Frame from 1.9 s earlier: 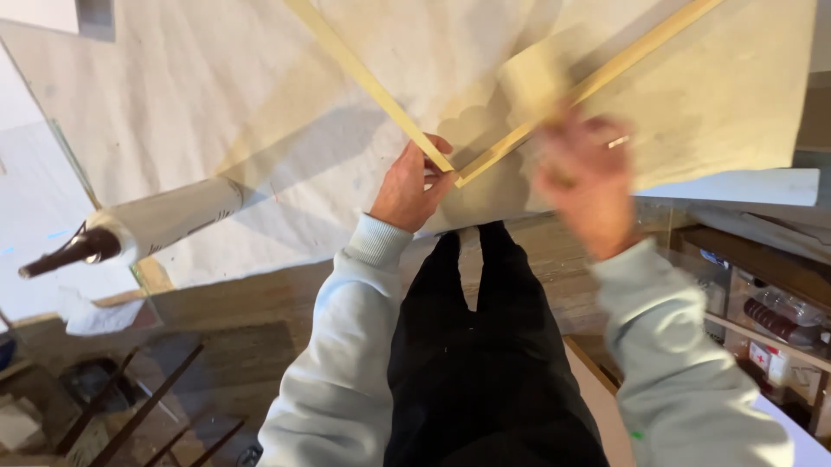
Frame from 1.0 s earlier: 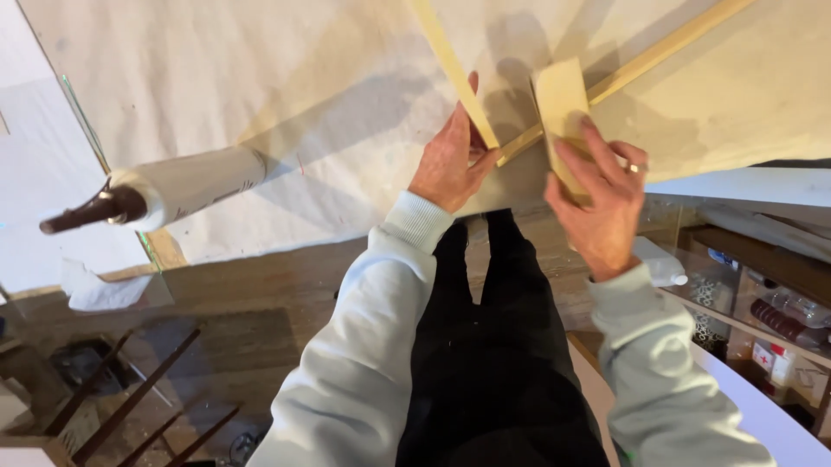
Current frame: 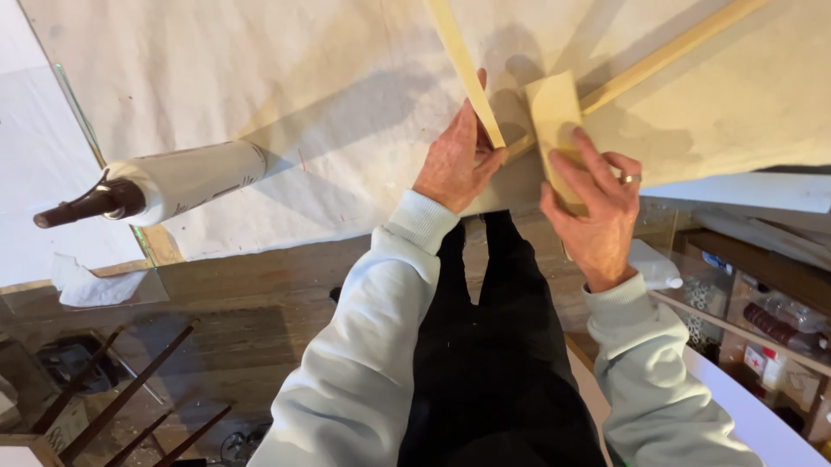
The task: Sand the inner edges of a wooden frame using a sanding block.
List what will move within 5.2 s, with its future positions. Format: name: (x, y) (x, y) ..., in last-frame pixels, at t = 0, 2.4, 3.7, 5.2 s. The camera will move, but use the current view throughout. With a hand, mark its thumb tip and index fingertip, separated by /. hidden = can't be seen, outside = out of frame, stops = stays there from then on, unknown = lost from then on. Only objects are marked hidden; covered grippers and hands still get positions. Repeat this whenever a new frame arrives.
light wooden frame: (630, 78) outside (763, 26) (812, 21)
yellow sanding block: (561, 137) outside (632, 89) (611, 101)
left hand: (503, 152)/(477, 69) (788, 92)/(757, 83) (706, 117)/(752, 18) (611, 140)/(631, 98)
right hand: (540, 193)/(542, 161) outside (619, 149)/(625, 106) (627, 165)/(621, 143)

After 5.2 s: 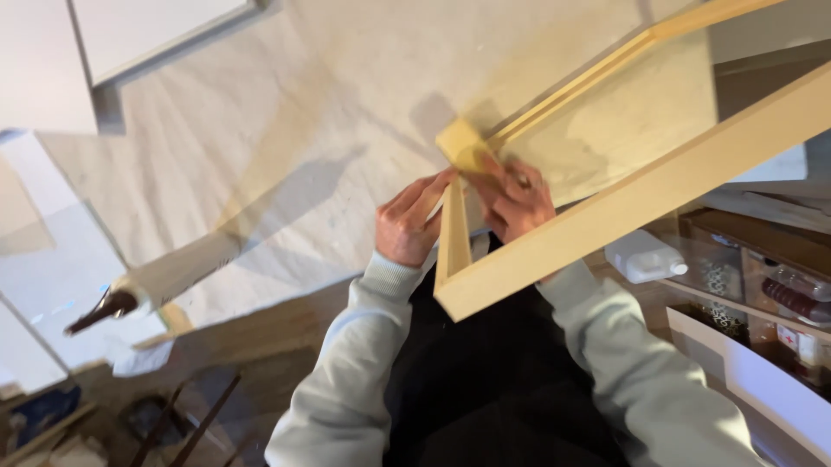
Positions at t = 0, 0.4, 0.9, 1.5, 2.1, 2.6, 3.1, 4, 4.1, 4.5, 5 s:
light wooden frame: (565, 95) (569, 91) (570, 95) (576, 92) (598, 85) (558, 99) (555, 106) (577, 93) (589, 86) (568, 97) (570, 99)
yellow sanding block: (473, 158) (513, 140) (480, 159) (490, 146) (546, 106) (582, 108) (574, 91) (619, 48) (569, 109) (619, 86) (591, 87)
right hand: (501, 204)/(486, 190) (521, 187)/(510, 155) (504, 210)/(489, 179) (517, 203)/(504, 172) (562, 170)/(556, 145) (598, 156)/(590, 128) (593, 147)/(588, 119) (629, 126)/(629, 92) (605, 151)/(601, 119) (632, 135)/(628, 101) (608, 144)/(608, 110)

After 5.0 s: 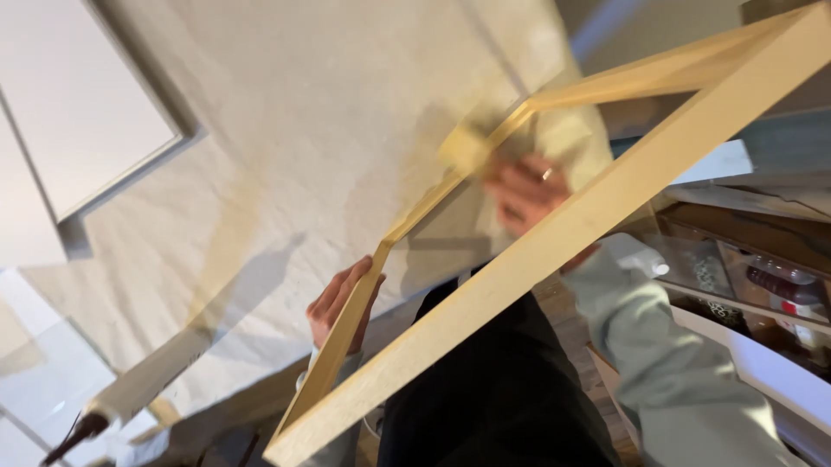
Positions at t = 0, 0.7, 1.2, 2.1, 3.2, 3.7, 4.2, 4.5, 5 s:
light wooden frame: (451, 183) (453, 175) (452, 174) (453, 168) (452, 170) (440, 177) (429, 181) (417, 192) (426, 190)
yellow sanding block: (478, 160) (514, 142) (490, 151) (515, 132) (514, 129) (463, 153) (483, 150) (461, 175) (460, 157)
left hand: (381, 278)/(368, 259) (379, 275)/(367, 260) (378, 271)/(366, 257) (339, 241)/(331, 227) (335, 233)/(327, 218) (333, 231)/(326, 215) stops
right hand: (507, 204)/(494, 180) (528, 189)/(513, 169) (523, 168)/(514, 148) (533, 166)/(520, 146) (530, 169)/(516, 147) (496, 193)/(478, 169) (500, 194)/(485, 175) (485, 213)/(465, 188) (468, 210)/(455, 183)

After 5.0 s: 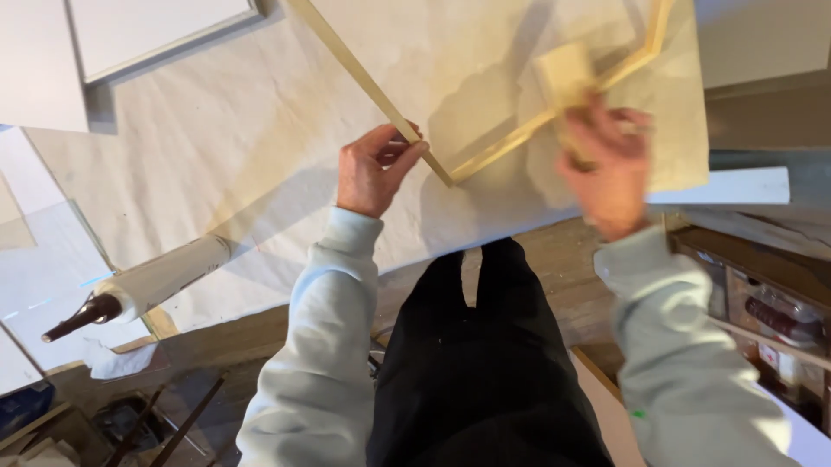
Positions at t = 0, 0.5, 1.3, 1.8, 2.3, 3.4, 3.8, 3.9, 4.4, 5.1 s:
light wooden frame: (539, 123) (547, 119) (536, 120) (539, 122) (538, 121) (531, 124) (563, 97) (569, 104) (589, 96) (656, 80)
yellow sanding block: (574, 99) (497, 164) (509, 162) (477, 160) (486, 173) (574, 129) (646, 203) (648, 210) (683, 192) (482, 145)
left hand: (419, 146)/(413, 130) (422, 146)/(414, 129) (422, 145)/(412, 130) (424, 144)/(412, 134) (425, 148)/(414, 135) (428, 151)/(421, 134) (427, 154)/(420, 136) (427, 161)/(422, 144) (448, 136)/(444, 120) (635, 214)/(625, 136)
right hand: (562, 160)/(561, 126) (524, 196)/(513, 171) (508, 211)/(498, 187) (489, 212)/(484, 181) (482, 220)/(477, 195) (573, 180)/(574, 151) (636, 224)/(657, 196) (639, 229)/(660, 203) (669, 218)/(700, 184) (500, 202)/(498, 177)

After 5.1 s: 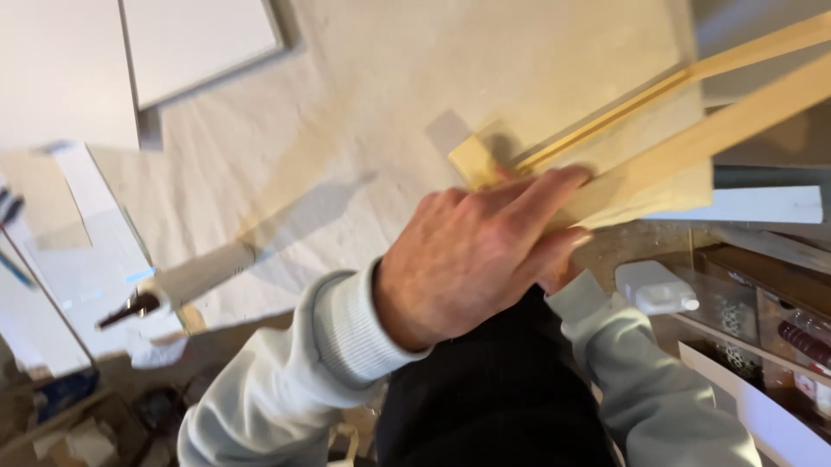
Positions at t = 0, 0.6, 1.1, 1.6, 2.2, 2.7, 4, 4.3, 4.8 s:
light wooden frame: (597, 125) (551, 150) (536, 161) (544, 158) (545, 158) (558, 152) stops
yellow sanding block: (478, 166) (484, 176) (474, 204) (464, 200) (495, 176) (493, 200) (497, 186) (492, 190) (479, 196)
left hand: (581, 240)/(574, 170) (447, 245)/(436, 215) (446, 240)/(439, 220) stops
right hand: (495, 219)/(492, 196) (487, 219)/(474, 193) (494, 244)/(489, 221) (483, 240)/(473, 209) (492, 232)/(489, 198) (506, 226)/(501, 197) (495, 238)/(491, 210) (488, 240)/(487, 218) (486, 239)/(481, 205)

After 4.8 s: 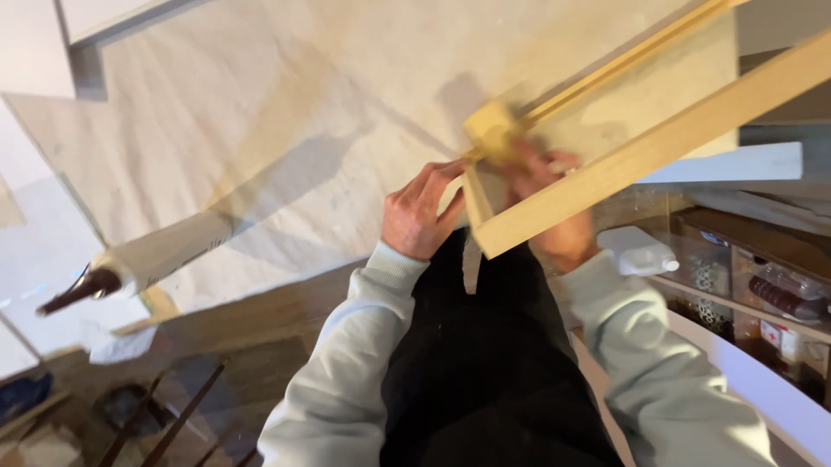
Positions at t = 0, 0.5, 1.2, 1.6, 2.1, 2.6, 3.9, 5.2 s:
light wooden frame: (600, 75) (595, 78) (598, 80) (593, 76) (603, 71) (608, 68) (624, 62) (623, 61)
yellow sanding block: (499, 140) (481, 135) (487, 157) (519, 142) (507, 122) (573, 105) (605, 85) (620, 65)
left hand: (465, 186)/(463, 162) (468, 187)/(464, 164) (469, 187)/(465, 164) (465, 188)/(460, 164) (474, 186)/(468, 163) (477, 160)/(478, 148) (477, 160)/(488, 139) (481, 158)/(493, 135)
right hand: (506, 189)/(501, 150) (505, 191)/(492, 161) (513, 193)/(509, 166) (522, 184)/(522, 151) (525, 189)/(520, 160) (561, 162)/(558, 133) (622, 119)/(615, 89) (654, 110)/(650, 89)

